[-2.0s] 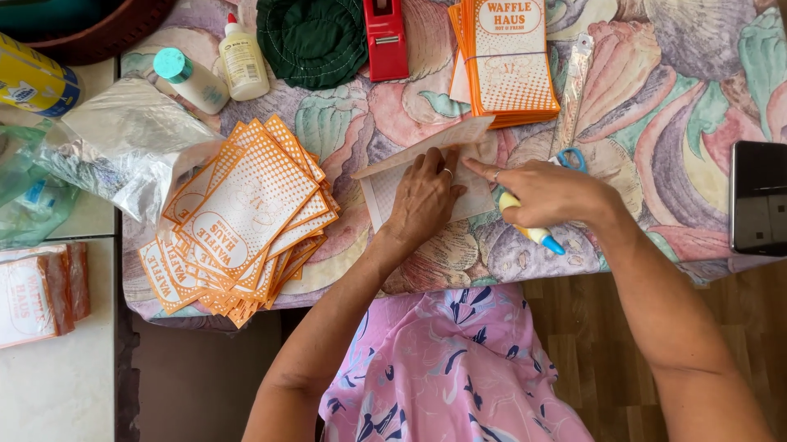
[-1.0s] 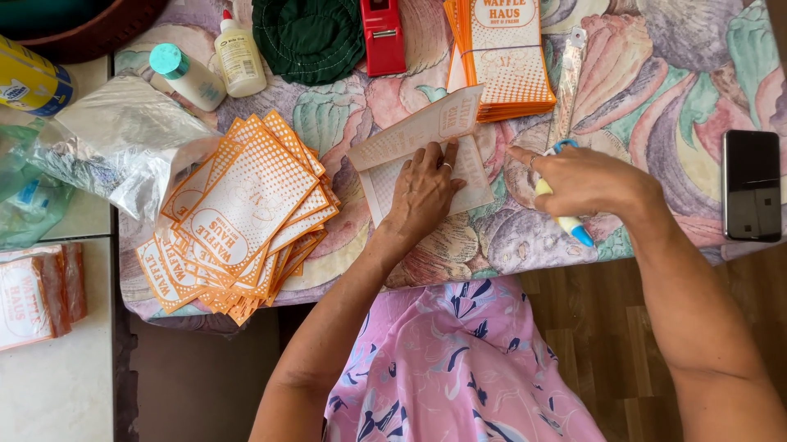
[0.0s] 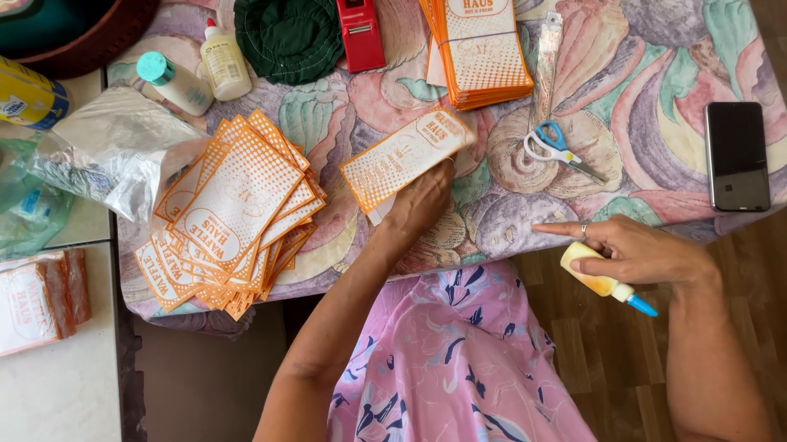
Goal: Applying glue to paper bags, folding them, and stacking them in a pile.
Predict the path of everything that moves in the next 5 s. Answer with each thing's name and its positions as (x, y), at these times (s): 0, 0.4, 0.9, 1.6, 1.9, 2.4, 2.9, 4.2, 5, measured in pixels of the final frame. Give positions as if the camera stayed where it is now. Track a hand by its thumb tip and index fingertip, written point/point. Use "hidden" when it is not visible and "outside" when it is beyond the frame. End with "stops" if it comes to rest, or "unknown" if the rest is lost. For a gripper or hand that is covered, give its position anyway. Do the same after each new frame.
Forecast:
yellow glue bottle with blue tip: (603, 277) (602, 277) (594, 275) (590, 281) (582, 246) (571, 237) (581, 238) (496, 166) (474, 173)
orange and white Waffle Haus paper bag: (408, 162) (397, 162) (396, 157) (394, 164) (395, 171) (396, 223) (372, 222) (405, 210) (401, 203)
left hand: (438, 182)/(451, 149) (452, 171)/(455, 123) (456, 171)/(451, 125) (456, 172)/(445, 115) (456, 171)/(444, 131) (435, 212)/(438, 169) (402, 199)/(409, 153) (436, 204)/(431, 195) (443, 230)/(426, 175)
right hand: (577, 264)/(536, 231) (572, 263)/(537, 231) (569, 261)/(560, 243) (567, 256)/(541, 235) (576, 216)/(562, 197) (564, 212)/(551, 179) (572, 211)/(558, 183) (498, 166)/(515, 155) (486, 170)/(499, 167)

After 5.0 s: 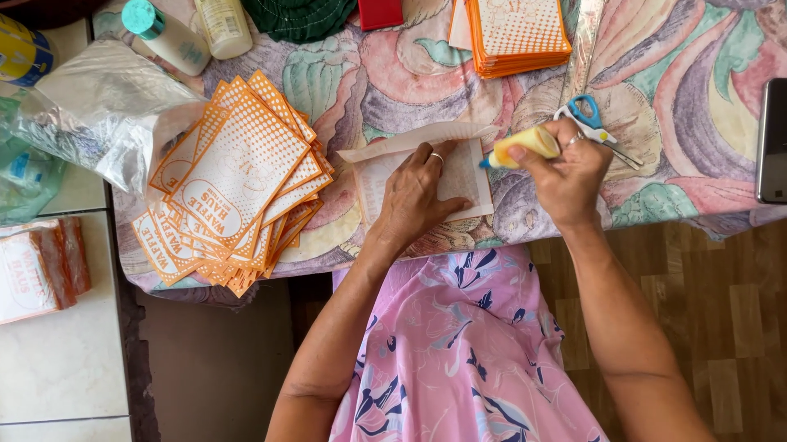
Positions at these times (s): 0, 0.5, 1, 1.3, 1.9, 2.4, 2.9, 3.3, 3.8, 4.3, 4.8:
yellow glue bottle with blue tip: (520, 149) (513, 144) (523, 166) (528, 186) (519, 191) (431, 214) (554, 171) (572, 173) stops
orange and white Waffle Haus paper bag: (421, 176) (421, 173) (423, 170) (422, 168) (423, 172) (410, 158) (418, 179) stops
left hand: (464, 207)/(449, 145) (468, 206)/(447, 157) (469, 205)/(445, 161) (465, 206)/(449, 147) (459, 182)/(446, 170) (441, 151)/(438, 183) (462, 208)/(462, 201) (413, 250)/(413, 249) (389, 231)/(393, 223) stops
right hand: (518, 143)/(533, 139) (513, 139)/(528, 140) (524, 164)/(535, 164) (525, 184)/(540, 181) (514, 188)/(533, 183) (425, 213)/(444, 214) (546, 154)/(574, 137) (529, 173)/(532, 174) (482, 207)/(474, 209) (481, 210)/(474, 210) (483, 210)/(474, 153)

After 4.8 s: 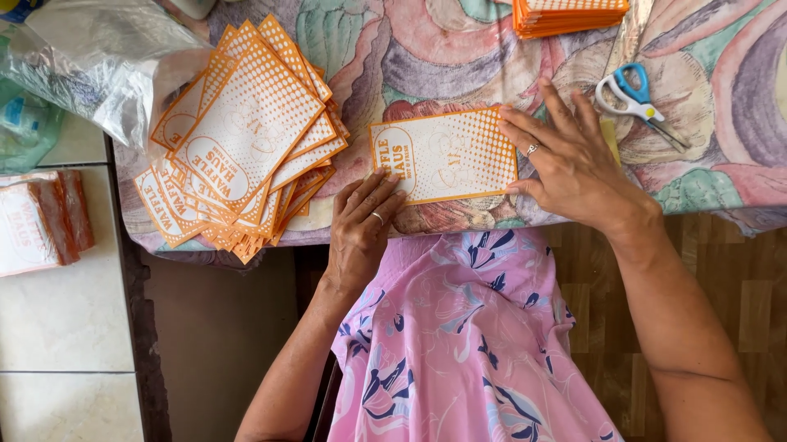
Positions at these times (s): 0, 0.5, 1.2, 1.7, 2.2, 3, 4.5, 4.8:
orange and white Waffle Haus paper bag: (444, 155) (438, 159) (443, 163) (411, 207) (249, 173) (285, 154) (332, 152) (336, 163)
loose pile of orange and white paper bags: (243, 136) (243, 136) (243, 136) (243, 136) (243, 136) (268, 148) (319, 151) (321, 154)
left hand: (400, 204)/(403, 196) (491, 148)/(486, 113) (361, 197)/(360, 160) (255, 153)/(223, 131) (230, 114)/(208, 99) (277, 143)/(184, 109) (317, 155)/(266, 157) (321, 164)/(253, 143)
right hand: (505, 190)/(501, 127) (515, 192)/(499, 111) (473, 227)/(470, 120) (487, 208)/(431, 198) (292, 238)/(252, 177) (322, 212)/(326, 182) (355, 200)/(356, 170) (364, 203)/(361, 169)

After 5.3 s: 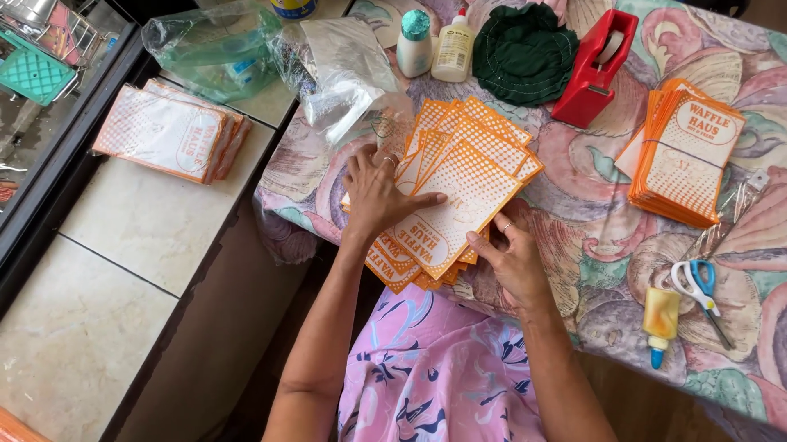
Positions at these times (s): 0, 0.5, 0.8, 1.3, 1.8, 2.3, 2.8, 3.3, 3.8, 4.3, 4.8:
orange and white Waffle Haus paper bag: (455, 209) (482, 203) hidden hidden hidden hidden hidden hidden hidden hidden hidden
loose pile of orange and white paper bags: (445, 194) (471, 192) (565, 158) (635, 164) (629, 187) (606, 207) (601, 197) (602, 200) (600, 208) (608, 202) (609, 178)
left hand: (448, 201)/(402, 165) (444, 197)/(424, 151) (510, 199)/(470, 120) (571, 220)/(542, 101) (533, 230)/(558, 161) (514, 217)/(535, 176) (510, 213)/(520, 173) (497, 205)/(524, 184) (501, 204)/(523, 174) (557, 268)/(550, 156) (556, 221)/(549, 162)
right hand: (463, 234)/(484, 204) (499, 229)/(511, 201) (557, 216)/(613, 165) (587, 216)/(647, 159) (585, 238)/(646, 187) (588, 248)/(654, 181) (590, 249)/(699, 174) (587, 248)/(687, 189) (581, 253)/(662, 199) (570, 240)/(615, 217) (580, 236)/(639, 174)

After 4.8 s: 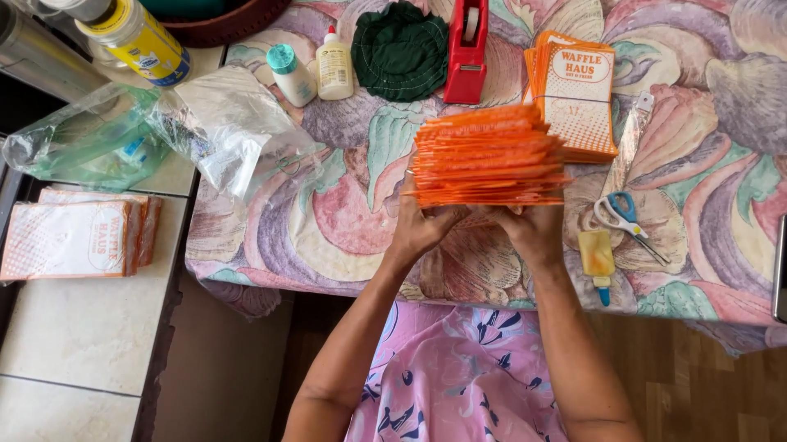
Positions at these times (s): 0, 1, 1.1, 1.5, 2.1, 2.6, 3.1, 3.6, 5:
loose pile of orange and white paper bags: (488, 160) (479, 156) (479, 156) (491, 150) (492, 184) (477, 174) (478, 160) (483, 172) (484, 243)
left hand: (468, 208)/(442, 157) (469, 202)/(430, 131) (471, 206)/(432, 134) (485, 209)/(435, 123) (469, 231)/(425, 130) (480, 225)/(432, 135) (479, 227)/(436, 136) (478, 222)/(436, 135) (481, 223)/(471, 203)
right hand: (481, 220)/(512, 148) (507, 214)/(530, 189) (505, 209)/(557, 158) (503, 218)/(567, 141) (513, 249)/(584, 122) (435, 307)/(532, 145) (413, 288)/(453, 145) (483, 207)/(489, 164) (550, 196)/(567, 176)

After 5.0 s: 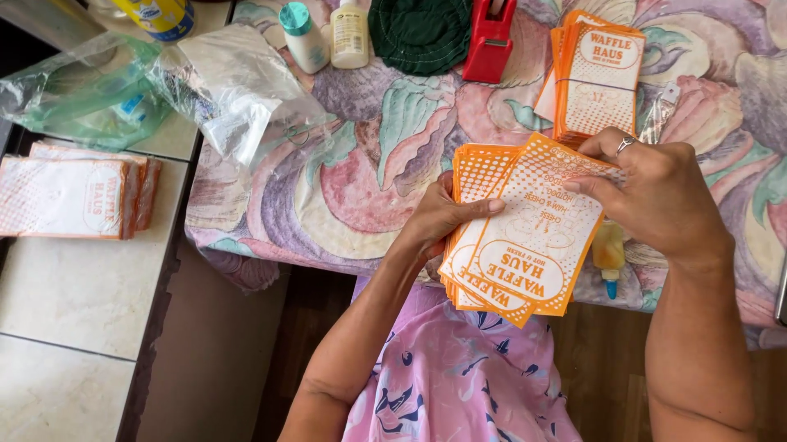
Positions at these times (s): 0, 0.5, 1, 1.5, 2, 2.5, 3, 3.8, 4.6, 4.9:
loose pile of orange and white paper bags: (498, 227) (495, 201) (526, 146) (521, 183) (524, 174) (525, 151) (523, 156) (524, 166) (517, 165) (540, 177)
orange and white Waffle Haus paper bag: (544, 223) (596, 231) (570, 187) hidden hidden hidden hidden hidden hidden hidden
left hand: (498, 206)/(487, 185) (481, 181)/(484, 180) (500, 184)/(488, 138) (501, 243)/(458, 125) (499, 235)/(466, 120) (506, 215)/(451, 107) (499, 218)/(460, 113) (511, 215)/(467, 112) (508, 226)/(479, 124) (522, 218)/(488, 114)
right hand: (573, 182)/(594, 162) (587, 166)/(599, 150) (555, 191)/(604, 153) (492, 249)/(542, 166) (491, 237)/(564, 119) (517, 302)/(633, 153) (520, 270)/(561, 163) (495, 287)/(531, 175) (465, 268)/(502, 154) (684, 172)/(604, 87)

